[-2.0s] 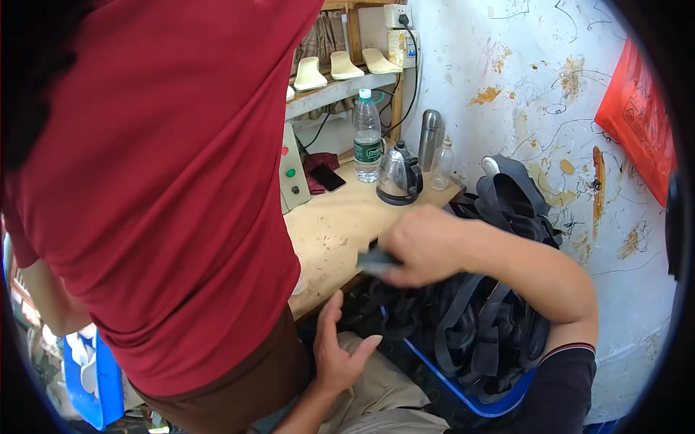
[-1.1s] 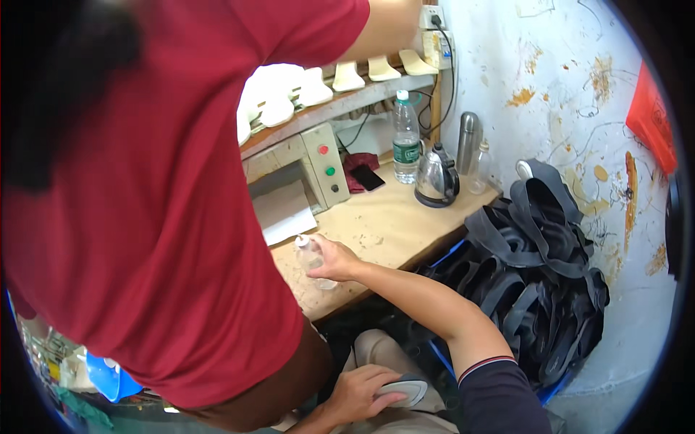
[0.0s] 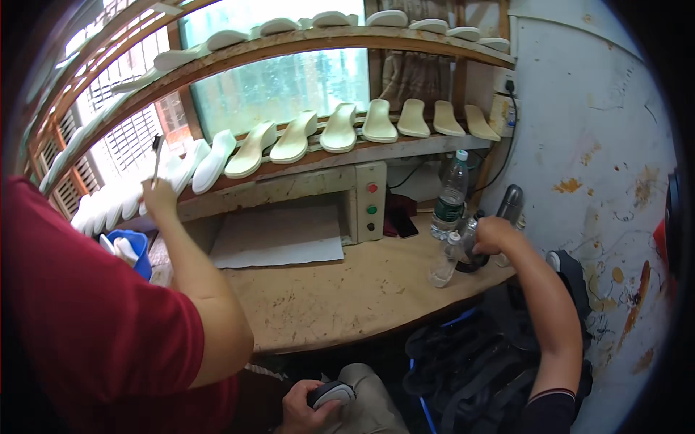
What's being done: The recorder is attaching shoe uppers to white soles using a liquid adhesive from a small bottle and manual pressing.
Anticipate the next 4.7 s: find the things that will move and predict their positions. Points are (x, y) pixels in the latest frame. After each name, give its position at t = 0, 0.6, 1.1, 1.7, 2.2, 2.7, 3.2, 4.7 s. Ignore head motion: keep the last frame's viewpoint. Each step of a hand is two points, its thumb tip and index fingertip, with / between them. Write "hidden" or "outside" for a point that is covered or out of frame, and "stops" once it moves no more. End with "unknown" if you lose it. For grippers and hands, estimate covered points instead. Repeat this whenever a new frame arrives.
black sandal upper with grey insole: (331, 395) (259, 347) (199, 313) (176, 350) (198, 379) (200, 377) (191, 375) (216, 379)
white wedge sole: (251, 150) (251, 150) (251, 150) (145, 263) (225, 402) (219, 389) (206, 385) (206, 391)
left hand: (335, 398)/(322, 380) (261, 348)/(256, 330) (200, 313)/(201, 303) (171, 343)/(176, 337) (189, 365)/(193, 362) (188, 362)/(199, 362) (188, 363)/(196, 364) (197, 383)/(206, 377)
right hand: (478, 252)/(483, 244) (304, 208)/(310, 204) (173, 171)/(166, 159) (140, 266)/(143, 256) (224, 411)/(228, 403) (216, 401)/(221, 395) (204, 386)/(212, 391) (212, 398)/(226, 402)

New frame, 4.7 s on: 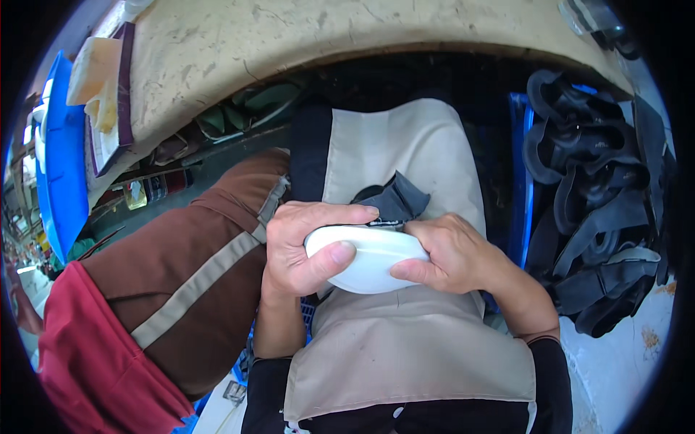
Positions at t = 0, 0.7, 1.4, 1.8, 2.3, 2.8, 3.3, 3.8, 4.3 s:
black sandal upper with grey insole: (389, 204) (394, 181) (392, 200) (376, 235) (366, 304) (397, 326) (437, 292) (432, 283) (430, 280)
white wedge sole: (367, 258) (469, 201) (441, 202) (421, 227) (402, 297) (436, 325) (475, 284) (470, 270) (466, 268)
left hand: (346, 254)/(366, 211) (350, 169)/(357, 123) (358, 139)/(393, 134) (341, 170)/(380, 162) (332, 267)/(363, 244) (374, 295)/(403, 278) (423, 283)/(438, 265) (438, 279)/(437, 269) (437, 304)/(440, 288)
right hand: (388, 270)/(411, 256) (517, 228)/(464, 145) (447, 244)/(432, 185) (428, 267)/(415, 205) (410, 334)/(405, 262) (440, 353)/(442, 281) (474, 322)/(468, 258) (470, 315)/(460, 248) (456, 319)/(454, 250)

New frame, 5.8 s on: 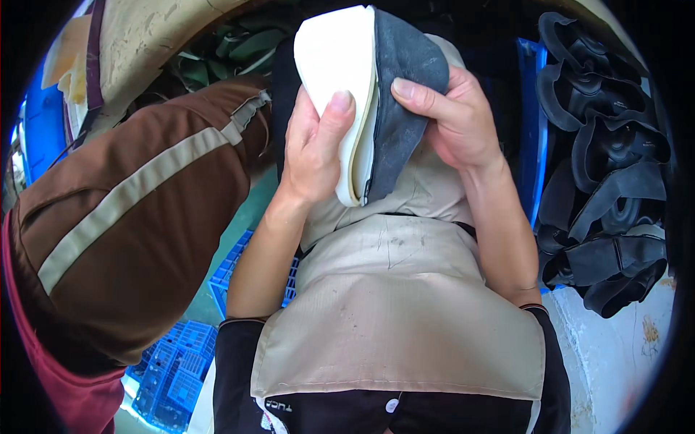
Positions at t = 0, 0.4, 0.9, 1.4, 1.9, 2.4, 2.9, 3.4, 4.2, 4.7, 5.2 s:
black sandal upper with grey insole: (402, 103) (392, 82) (379, 62) outside hidden outside (309, 3) (322, 56) (326, 65) (327, 69) (319, 70)
small clear glue bottle with needle tip: hidden hidden hidden hidden hidden hidden hidden outside (468, 50) (466, 50) (442, 52)
white wedge sole: (339, 92) (335, 79) (330, 55) outside hidden outside outside outside (321, 20) (317, 32) (311, 37)
left hand: (345, 98)/(352, 79) (342, 80)/(345, 69) (330, 58)/(340, 69) outside unknown
right hand: (401, 95)/(392, 81) (387, 88)/(385, 72) (355, 159)/(371, 87) (441, 41)/(422, 3) unknown

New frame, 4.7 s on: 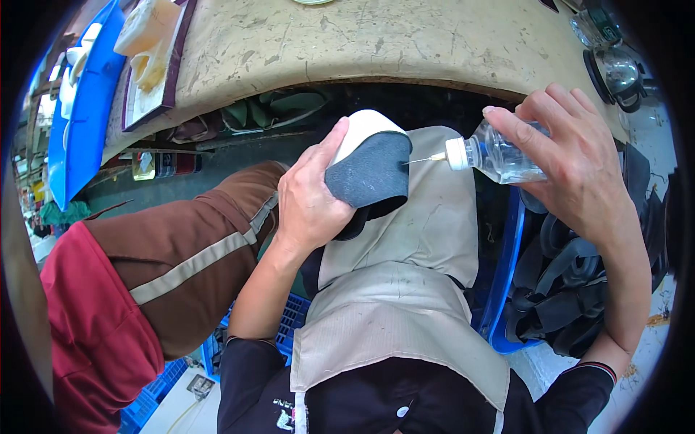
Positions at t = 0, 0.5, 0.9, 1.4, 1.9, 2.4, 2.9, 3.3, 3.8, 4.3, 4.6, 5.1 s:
black sandal upper with grey insole: (369, 179) (358, 175) (360, 174) (364, 170) (388, 126) (413, 114) (381, 152) (396, 153) (408, 180) (455, 242) (450, 195) (441, 217)
small clear glue bottle with needle tip: (503, 152) (474, 148) (478, 132) (487, 145) (547, 72) (540, 44) stops
white wedge sole: (365, 128) (355, 130) (358, 131) (368, 123) (403, 47) (409, 32) (378, 91) (395, 100) (411, 130) (451, 207) (456, 162) hidden
left hand: (354, 184)/(340, 125) (344, 180)/(331, 127) (349, 179)/(337, 130) (363, 176)/(347, 127) (388, 143)/(365, 59) (408, 114)/(377, 51) (367, 156)/(362, 90) (376, 155)/(386, 103) (401, 162)/(403, 138) (440, 244)/(438, 225) (440, 166)/(443, 159) (425, 150)/(438, 164)
right hand: (523, 155)/(495, 113) (479, 144)/(445, 100) (490, 133)/(457, 88) (510, 148)/(481, 104) (577, 71)/(579, 9) (568, 53)/(613, 58) (412, 152)/(389, 91) (418, 141)/(412, 105) (421, 156)/(426, 140) (463, 253)/(460, 233) (466, 194)/(461, 187) (465, 174)/(456, 184)

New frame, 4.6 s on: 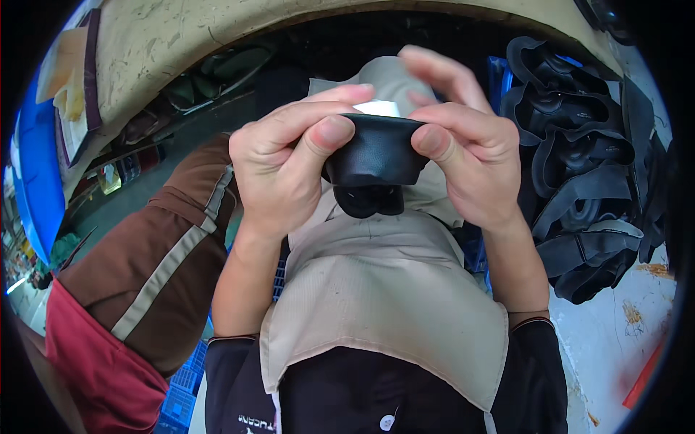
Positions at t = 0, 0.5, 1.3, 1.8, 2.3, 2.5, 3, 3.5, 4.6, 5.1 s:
black sandal upper with grey insole: (372, 161) (365, 191) (453, 228) (464, 217) (478, 256) (434, 248) (504, 235) (570, 205) (398, 199) (380, 207)
white wedge sole: (376, 109) hidden hidden hidden hidden hidden hidden hidden (402, 114) (373, 131)
left hand: (348, 121)/(358, 107) (317, 105)/(349, 118) (453, 239)/(432, 182) (484, 187)/(445, 157) (471, 186)/(432, 209) (407, 172)/(390, 196) (505, 271)/(535, 187) (557, 305)/(548, 210) (367, 136)/(391, 120) (353, 148)/(351, 129)
right hand: (396, 157)/(392, 145) (392, 126)/(386, 138) (431, 134)/(429, 139) (474, 123)/(426, 119) (477, 287)/(483, 201) (444, 281)/(442, 215) (483, 273)/(509, 141) (593, 201)/(565, 140) (417, 132)/(418, 119) (412, 130)/(395, 123)

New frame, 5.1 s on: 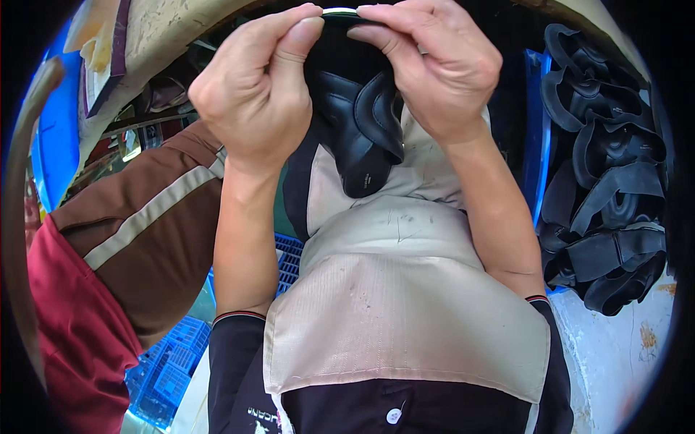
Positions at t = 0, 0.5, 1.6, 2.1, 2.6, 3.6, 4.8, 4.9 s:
black sandal upper with grey insole: (356, 106) (389, 74) (361, 96) (361, 102) (345, 99) (293, 134) (292, 149) (288, 151)
left hand: (316, 28)/(313, 8) outside (286, 35)/(331, 45) (281, 45)/(334, 53) (255, 57)/(313, 53) (224, 96)/(264, 92) (215, 134)/(254, 122) (214, 132)/(256, 118)
right hand: (385, 12)/(368, 9) outside (341, 20)/(376, 51) (362, 39)/(388, 73) (348, 48)/(356, 71) (364, 174)/(372, 161) (293, 100)/(324, 126) (286, 99)/(315, 128)

